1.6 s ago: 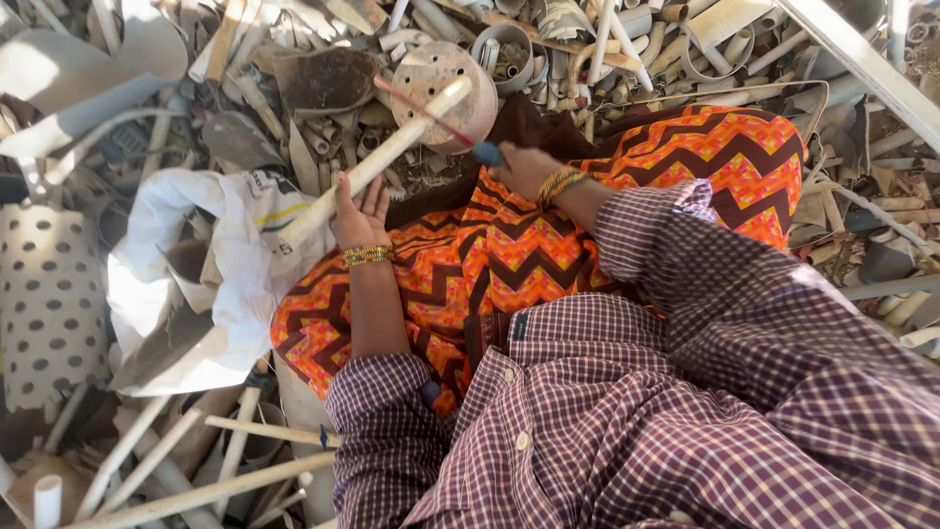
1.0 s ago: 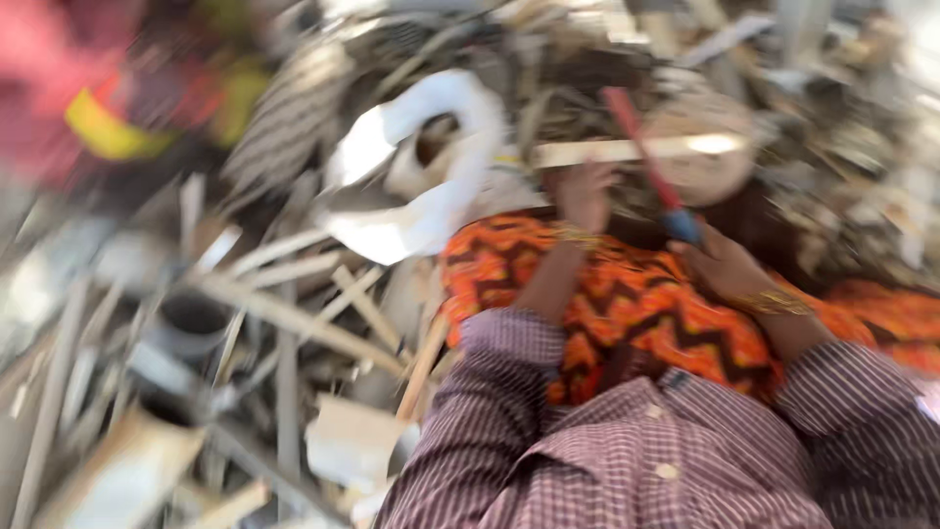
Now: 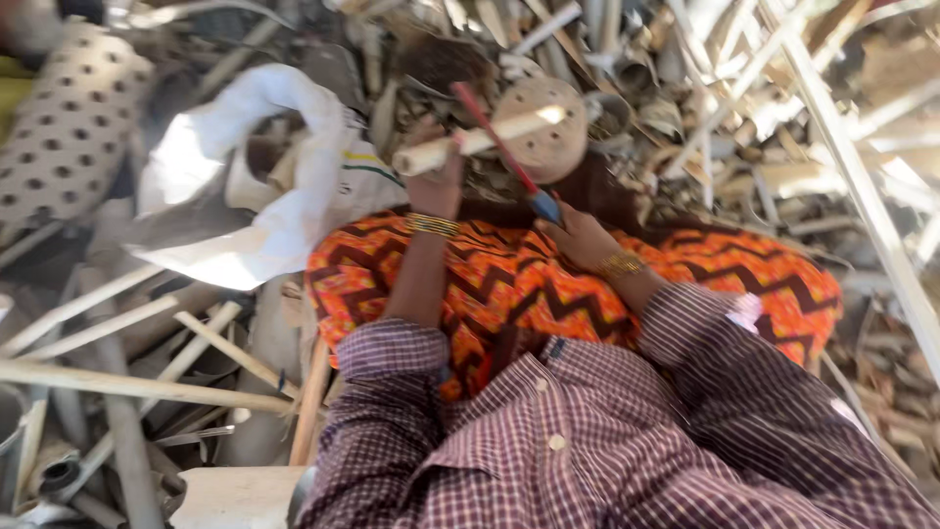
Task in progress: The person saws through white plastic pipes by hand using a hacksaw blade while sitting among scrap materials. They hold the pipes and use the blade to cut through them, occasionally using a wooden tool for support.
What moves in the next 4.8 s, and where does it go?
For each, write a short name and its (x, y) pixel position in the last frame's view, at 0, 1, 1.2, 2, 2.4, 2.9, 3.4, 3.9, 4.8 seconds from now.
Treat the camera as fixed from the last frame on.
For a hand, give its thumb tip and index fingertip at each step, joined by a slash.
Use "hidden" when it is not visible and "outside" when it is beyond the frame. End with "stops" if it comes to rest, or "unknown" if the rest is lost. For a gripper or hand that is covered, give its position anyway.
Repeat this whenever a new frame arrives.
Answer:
red hacksaw blade with blue handle: (504, 150) (512, 134) (449, 160) (459, 156) (530, 119) (492, 139) (546, 134) (512, 130) (491, 120)
short white plastic pipe: (479, 140) (483, 146) (487, 138) (496, 145) (500, 133) stops
left hand: (458, 148)/(439, 129) (403, 149)/(411, 163) (402, 146)/(408, 166) (419, 148)/(416, 160) (430, 154)/(424, 141) (425, 149)/(422, 157) (428, 152)/(421, 158) (431, 152)/(428, 148) (427, 155)/(430, 152)
right hand: (555, 217)/(566, 213) (532, 209)/(550, 212) (516, 220)/(533, 219) (518, 217)/(532, 216) (540, 202)/(551, 204) (534, 208)/(549, 213) (542, 202)/(555, 212) (539, 204)/(550, 215) (523, 203)/(530, 206)

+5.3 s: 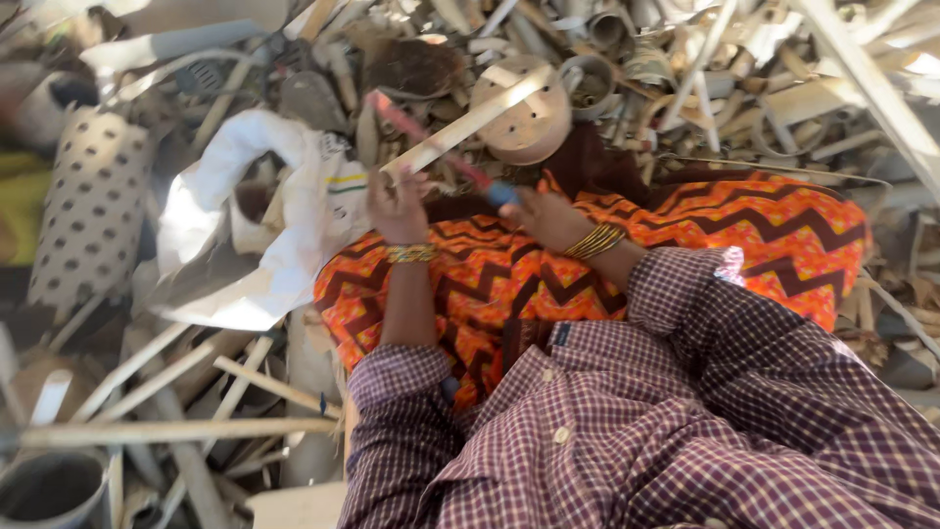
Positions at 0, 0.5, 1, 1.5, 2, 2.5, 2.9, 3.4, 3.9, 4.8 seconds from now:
red hacksaw blade with blue handle: (441, 148) (525, 103) (510, 109) (539, 99) (525, 108) (536, 109) (505, 115) (534, 113) (513, 114) (538, 93)
left hand: (405, 165)/(405, 167) (442, 152)/(433, 144) (457, 150)/(442, 140) (446, 144)/(440, 140) (422, 139)/(417, 138) (439, 144)/(435, 137) (453, 141)/(446, 139) (443, 144)/(447, 141) (424, 136)/(432, 140) (459, 146)/(456, 147)
right hand: (513, 198)/(525, 191) (550, 176)/(555, 190) (556, 176)/(557, 190) (561, 164)/(567, 178) (570, 173)/(571, 180) (563, 170)/(568, 188) (554, 175)/(561, 189) (553, 169)/(564, 185) (549, 174)/(561, 186) (552, 166)/(568, 176)

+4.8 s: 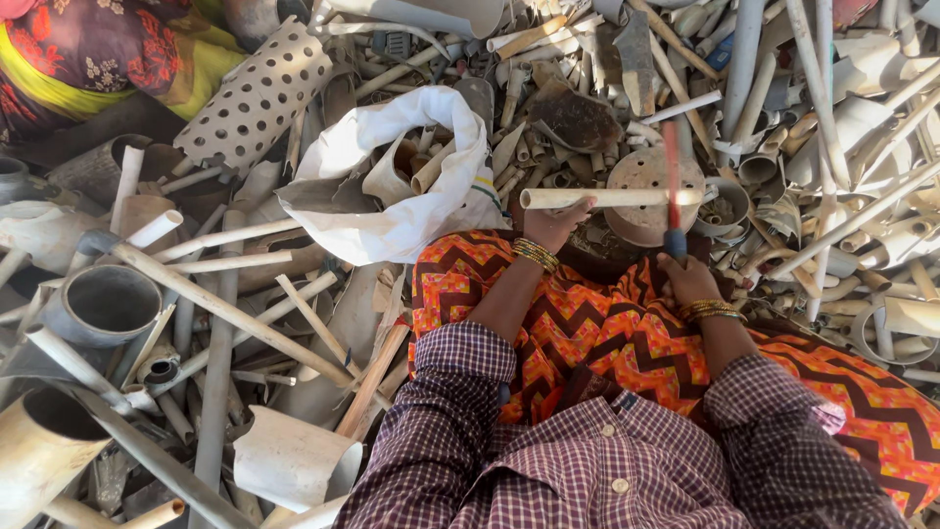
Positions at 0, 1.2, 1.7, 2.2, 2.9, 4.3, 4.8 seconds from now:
red hacksaw blade with blue handle: (673, 191) (730, 169) (704, 207) (685, 197) (748, 221) (883, 165) (649, 201)
short white plastic pipe: (611, 198) (602, 189) (461, 140) hidden hidden hidden hidden
long white plastic pipe: (867, 215) (867, 215) (867, 215) (867, 215) (867, 215) outside outside
left hand: (588, 203)/(581, 203) (578, 195)/(572, 196) (436, 187)/(438, 183) (130, 343)/(150, 349) (583, 174)/(592, 168) (667, 230)/(673, 235) (758, 295)/(758, 267)
right hand: (658, 258)/(664, 273) (675, 257)/(684, 267) (672, 263)/(673, 276) (660, 266)/(665, 274) (725, 285)/(732, 286) (828, 279)/(840, 271) (659, 362)/(655, 309)

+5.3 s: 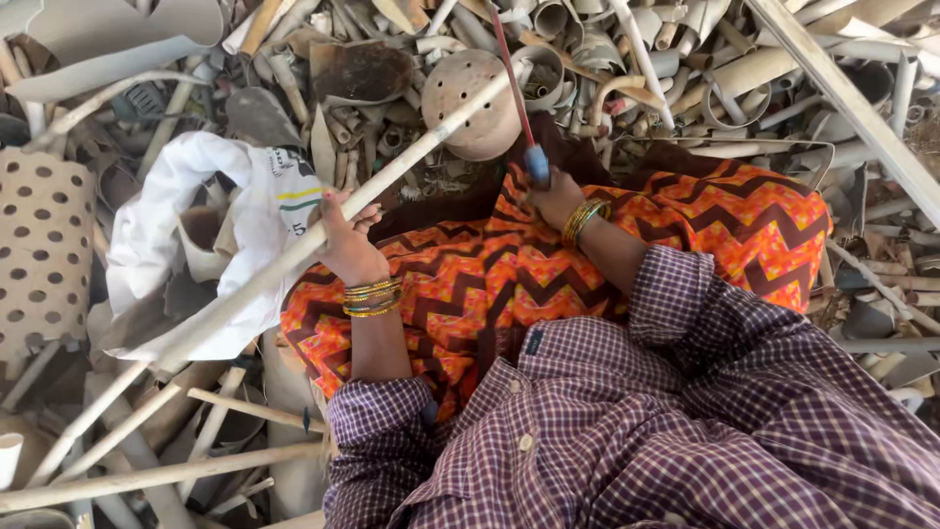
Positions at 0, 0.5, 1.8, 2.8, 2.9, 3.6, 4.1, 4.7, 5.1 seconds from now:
red hacksaw blade with blue handle: (515, 91) (455, 147) (421, 179) (412, 155) (434, 141) (471, 118) (449, 134) (459, 138) (466, 115)
long white plastic pipe: (338, 217) (318, 224) (285, 221) (279, 238) (290, 232) (306, 229) (321, 262) (333, 258) (342, 255)
left hand: (324, 193)/(340, 192) (318, 197)/(333, 195) (295, 204)/(298, 200) (349, 187)/(345, 182) (346, 188)/(344, 182) (342, 191)/(337, 184) (382, 183)/(378, 178) (393, 182)/(391, 173) (395, 184)/(392, 175)
right hand: (511, 191)/(519, 177) (480, 197)/(497, 193) (477, 225)/(473, 195) (474, 205)/(483, 183) (474, 201)/(486, 183) (485, 183)/(502, 167) (483, 194)/(496, 176) (486, 187)/(494, 165) (488, 176)/(500, 156)

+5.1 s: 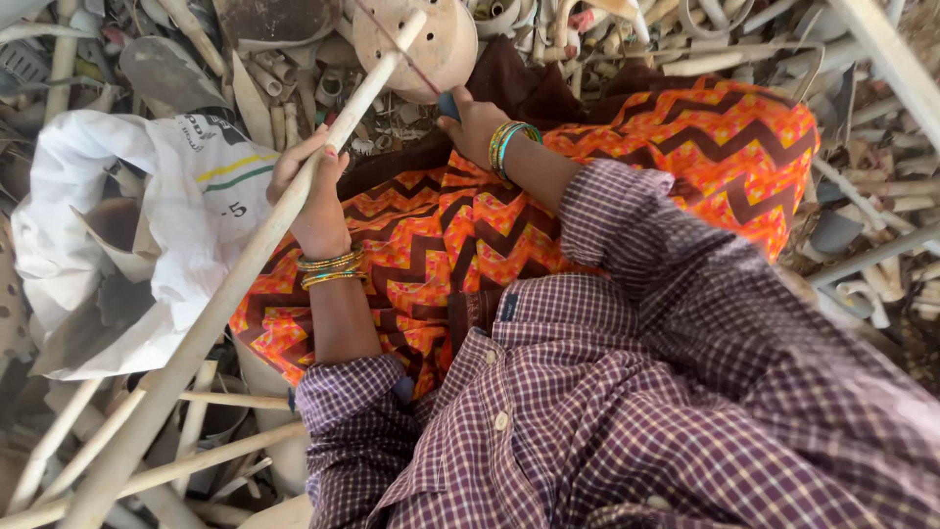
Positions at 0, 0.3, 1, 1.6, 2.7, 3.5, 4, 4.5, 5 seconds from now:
red hacksaw blade with blue handle: (405, 56) (410, 60) (362, 87) (362, 97) (383, 83) (359, 96) (395, 78) (369, 86) (438, 52)
long white plastic pipe: (253, 257) (254, 263) (259, 253) (256, 245) (236, 233) (215, 245) (217, 258) (227, 240) (229, 245)
left hand: (329, 148)/(324, 137) (338, 153)/(328, 143) (334, 151)/(326, 142) (321, 154)/(316, 144) (310, 147)/(308, 142) (273, 157)/(275, 157) (287, 159)/(289, 156) (299, 157)/(295, 150) (303, 160)/(298, 150)
right hand: (439, 127)/(451, 102) (443, 123)/(459, 103) (434, 141)/(447, 111) (434, 149)/(449, 126) (444, 149)/(451, 125) (442, 145)/(446, 126) (451, 141)/(446, 111) (449, 141)/(454, 122) (468, 114)/(479, 93)

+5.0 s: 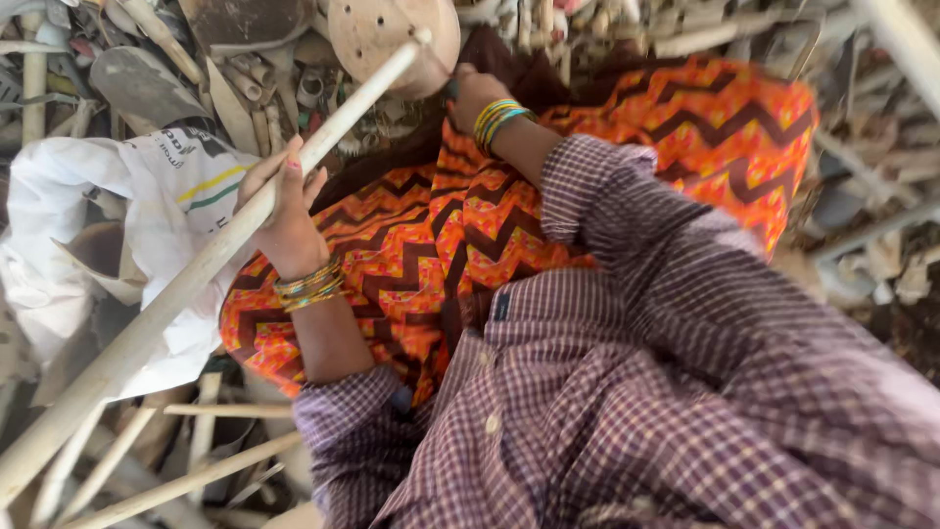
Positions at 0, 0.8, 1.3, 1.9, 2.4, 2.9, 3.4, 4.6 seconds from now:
red hacksaw blade with blue handle: (421, 44) (409, 40) (371, 62) (428, 38) (431, 45) (385, 66) (397, 70) (457, 28)
long white plastic pipe: (217, 253) (214, 256) (217, 255) (229, 270) (240, 275) (238, 257) (253, 268) (190, 284)
left hand: (287, 163)/(282, 153) (305, 156)/(299, 153) (310, 155)/(303, 151) (337, 137)/(331, 130) (359, 129)/(351, 118) (352, 130)/(347, 119) (362, 129)/(360, 115) (343, 146)/(349, 123)
right hand: (456, 106)/(465, 84) (451, 118)/(460, 96) (449, 115)/(455, 96) (465, 109)/(474, 94) (444, 107)/(461, 97) (436, 118)/(458, 106) (442, 116)/(463, 103) (450, 64)/(449, 65)

